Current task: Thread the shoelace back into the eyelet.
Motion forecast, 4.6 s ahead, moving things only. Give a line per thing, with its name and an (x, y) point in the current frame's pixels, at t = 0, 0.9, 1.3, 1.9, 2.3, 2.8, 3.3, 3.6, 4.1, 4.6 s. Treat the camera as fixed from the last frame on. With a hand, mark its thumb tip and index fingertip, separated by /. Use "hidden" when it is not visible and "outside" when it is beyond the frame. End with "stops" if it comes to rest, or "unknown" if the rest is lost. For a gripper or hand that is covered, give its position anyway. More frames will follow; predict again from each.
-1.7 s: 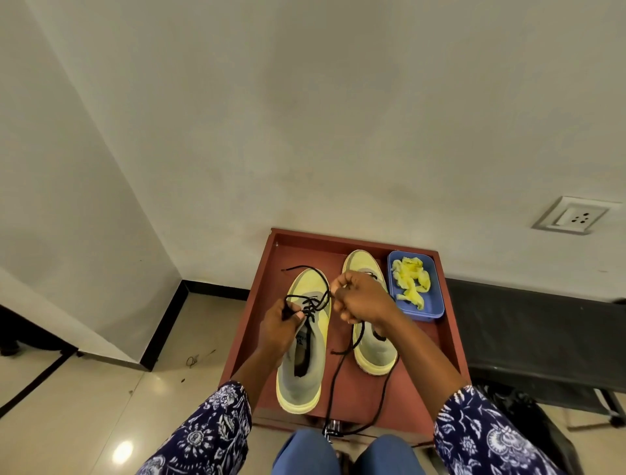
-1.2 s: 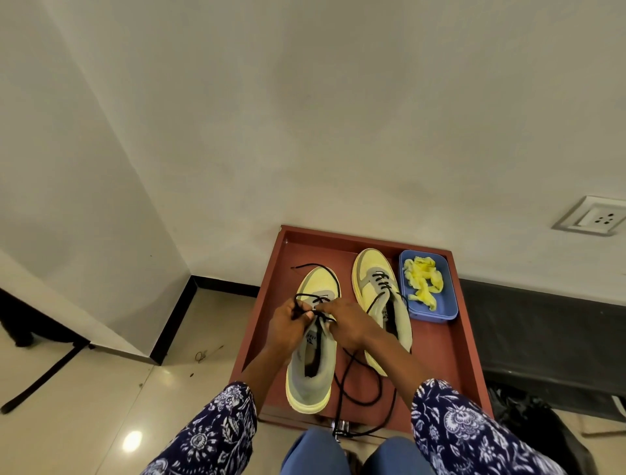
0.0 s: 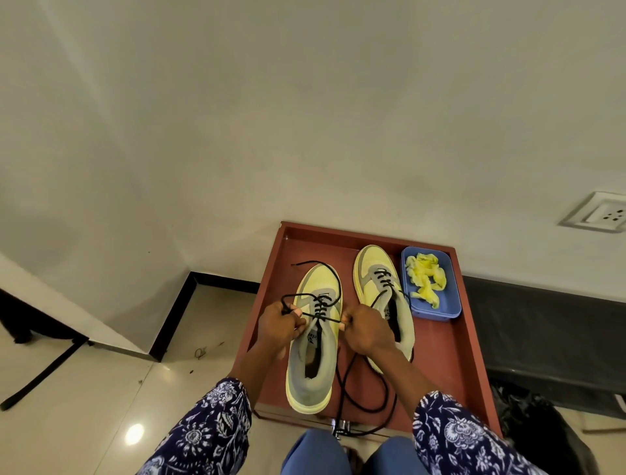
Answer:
left hand: (297, 313)/(299, 312) (310, 313)/(314, 311) (305, 314)/(308, 318) (307, 315)/(304, 319) (309, 314)/(300, 329) (301, 293)/(316, 309) (309, 306)/(316, 295) (309, 305)/(312, 292) (317, 309)/(326, 306) (318, 295)/(322, 310)
right hand: (342, 323)/(343, 326) (331, 320)/(329, 320) (332, 317)/(333, 317) (336, 320)/(334, 320) (333, 317)/(337, 333) (330, 303)/(328, 314) (333, 303)/(319, 293) (328, 307)/(320, 299) (322, 310)/(323, 301) (321, 310)/(323, 310)

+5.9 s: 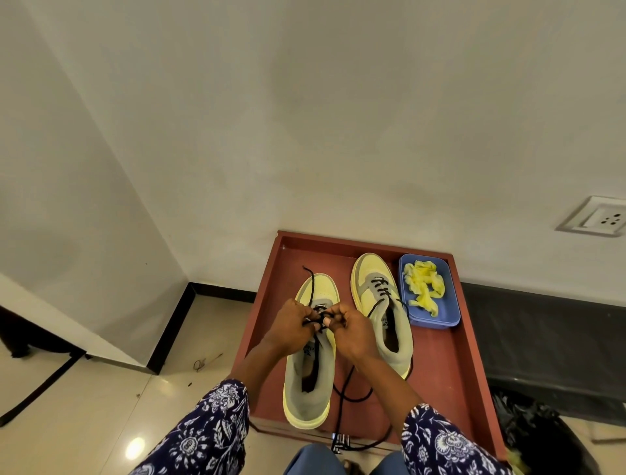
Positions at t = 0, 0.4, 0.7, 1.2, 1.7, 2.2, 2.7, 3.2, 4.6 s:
left hand: (318, 323)/(319, 329) (323, 323)/(317, 335) (317, 324)/(316, 325) (306, 326)/(305, 323) (293, 323)/(294, 325) (295, 319)/(295, 319) (286, 321)/(291, 319) (283, 322)/(290, 322) (271, 325)/(280, 325)
right hand: (327, 319)/(323, 314) (325, 316)/(321, 311) (325, 318)/(323, 313) (330, 317)/(328, 315) (346, 323)/(338, 320) (344, 319)/(342, 317) (347, 326)/(340, 316) (359, 306)/(353, 319) (347, 319)/(352, 325)

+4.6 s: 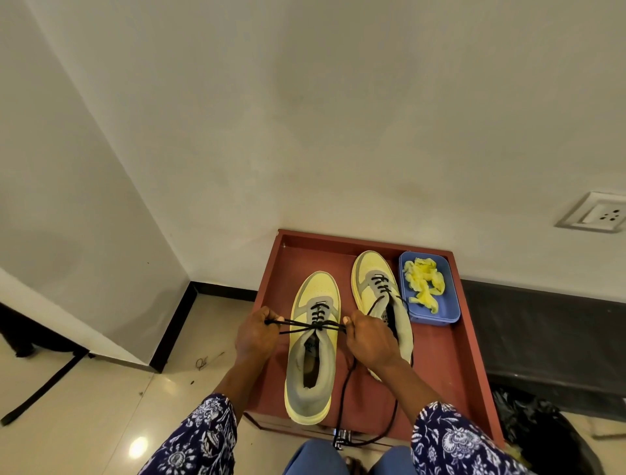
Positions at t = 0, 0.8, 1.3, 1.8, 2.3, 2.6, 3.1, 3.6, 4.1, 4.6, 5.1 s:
yellow and grey sneaker: (312, 349) (310, 348) (310, 349) (309, 350) (310, 350) (309, 351) (309, 350) (309, 350) (308, 349) (295, 321) (292, 304)
black shoelace: (317, 324) (314, 324) (314, 324) (315, 324) (314, 325) (315, 323) (315, 324) (315, 325) (296, 282) stops
left hand: (273, 322)/(281, 322) (290, 331)/(298, 325) (297, 327)/(305, 325) (299, 328)/(302, 327) (297, 334)/(295, 319) (304, 344)/(308, 335) (291, 337)/(297, 327) (286, 345)/(294, 345) (295, 350)/(297, 340) (276, 315)/(281, 308) (272, 299)/(276, 296)
right hand: (348, 316)/(353, 322) (345, 320)/(344, 316) (321, 327)/(325, 326) (325, 326)/(329, 316) (321, 330)/(315, 313) (322, 330)/(316, 310) (330, 337)/(329, 336) (315, 349)/(325, 328) (321, 353)/(336, 330) (309, 320)/(319, 300) (303, 305)/(311, 288)

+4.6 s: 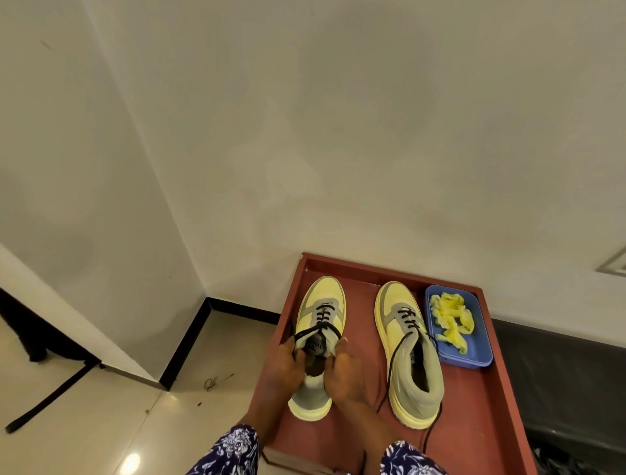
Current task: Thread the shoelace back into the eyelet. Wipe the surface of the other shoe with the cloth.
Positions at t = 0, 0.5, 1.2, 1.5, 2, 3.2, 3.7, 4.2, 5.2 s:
yellow and grey sneaker: (316, 349) (312, 331) stops
yellow and grey sneaker: (410, 355) (410, 355) (410, 355) (406, 354) (404, 351) (383, 373) stops
left hand: (299, 342)/(304, 335) (295, 324)/(298, 321) (291, 323)/(292, 330) (334, 321)/(337, 323) (413, 365)/(403, 361) (387, 404)/(384, 401) (398, 361)/(399, 354) (442, 335)/(443, 331) (443, 325)/(442, 321)
right hand: (333, 350)/(343, 329) (327, 333)/(334, 315) (348, 336)/(344, 339) (394, 332)/(390, 327) (428, 361)/(430, 356) (405, 400)/(406, 380) (425, 376)/(420, 381) (469, 343)/(466, 343) (457, 336)/(461, 345)

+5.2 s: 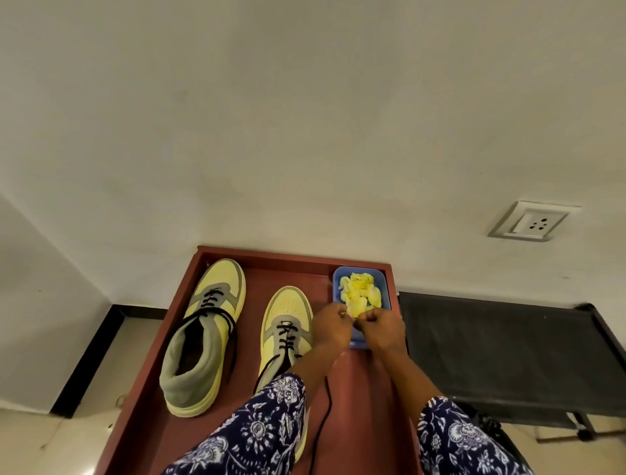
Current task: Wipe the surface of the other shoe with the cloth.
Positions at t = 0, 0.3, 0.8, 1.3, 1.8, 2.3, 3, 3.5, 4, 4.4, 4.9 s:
small yellow cloth: (356, 312) (332, 329) (300, 365) (313, 411) (291, 434) (307, 422) (309, 419) (310, 390) (303, 429) (314, 398) (311, 390)
left hand: (342, 312)/(344, 307) (326, 325)/(326, 325) (293, 367)/(291, 369) (281, 439)/(280, 427) (277, 427)/(282, 413) (274, 435)/(278, 419) (276, 431)/(282, 412) (273, 429)/(276, 417) (273, 426)/(277, 396) (272, 427)/(277, 401) (263, 430)/(277, 414)
right hand: (358, 322)/(359, 332) (332, 336)/(334, 324) (289, 391)/(288, 375) (311, 434)/(313, 424) (279, 458)/(284, 453) (302, 441)/(302, 423) (306, 438)/(308, 419) (311, 412)/(307, 390) (300, 449)/(299, 431) (310, 411)/(307, 398) (312, 408)/(307, 387)

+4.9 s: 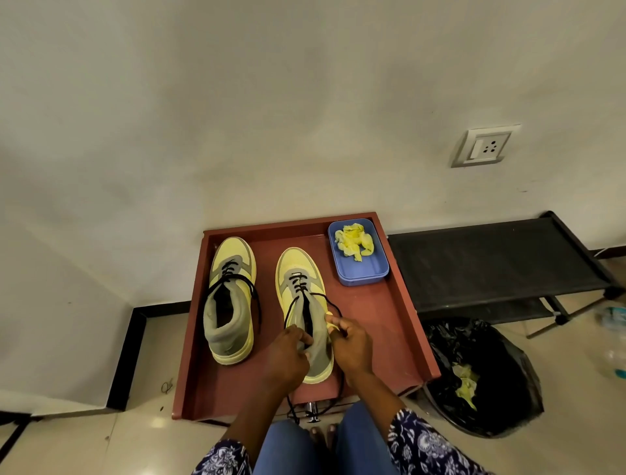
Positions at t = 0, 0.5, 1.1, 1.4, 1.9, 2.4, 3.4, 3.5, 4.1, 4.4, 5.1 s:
yellow and grey sneaker: (305, 314) (305, 314) (305, 314) (305, 315) (306, 314) (305, 321) (306, 328) (306, 328) (304, 328) (305, 327) (306, 322)
small yellow cloth: (331, 324) (320, 305) (327, 368) (324, 377) (333, 325) (320, 363) (323, 345) (320, 352) (317, 317) (317, 336) (345, 311)
left hand: (299, 352)/(307, 339) (296, 350)/(307, 338) (297, 351)/(306, 339) (297, 351)/(307, 339) (299, 352)/(309, 341) (280, 356)/(292, 335) (291, 358)/(291, 341) (290, 357)/(290, 341) (289, 358)/(289, 344) (289, 352)/(287, 338) (308, 373)/(300, 365)
right hand: (334, 330)/(326, 316) (327, 312)/(319, 301) (319, 373)/(325, 365) (321, 384)/(319, 374) (333, 334)/(323, 323) (320, 372)/(313, 356) (321, 350)/(323, 338) (315, 361)/(315, 347) (317, 318)/(315, 308) (319, 341)/(314, 326) (346, 314)/(340, 303)

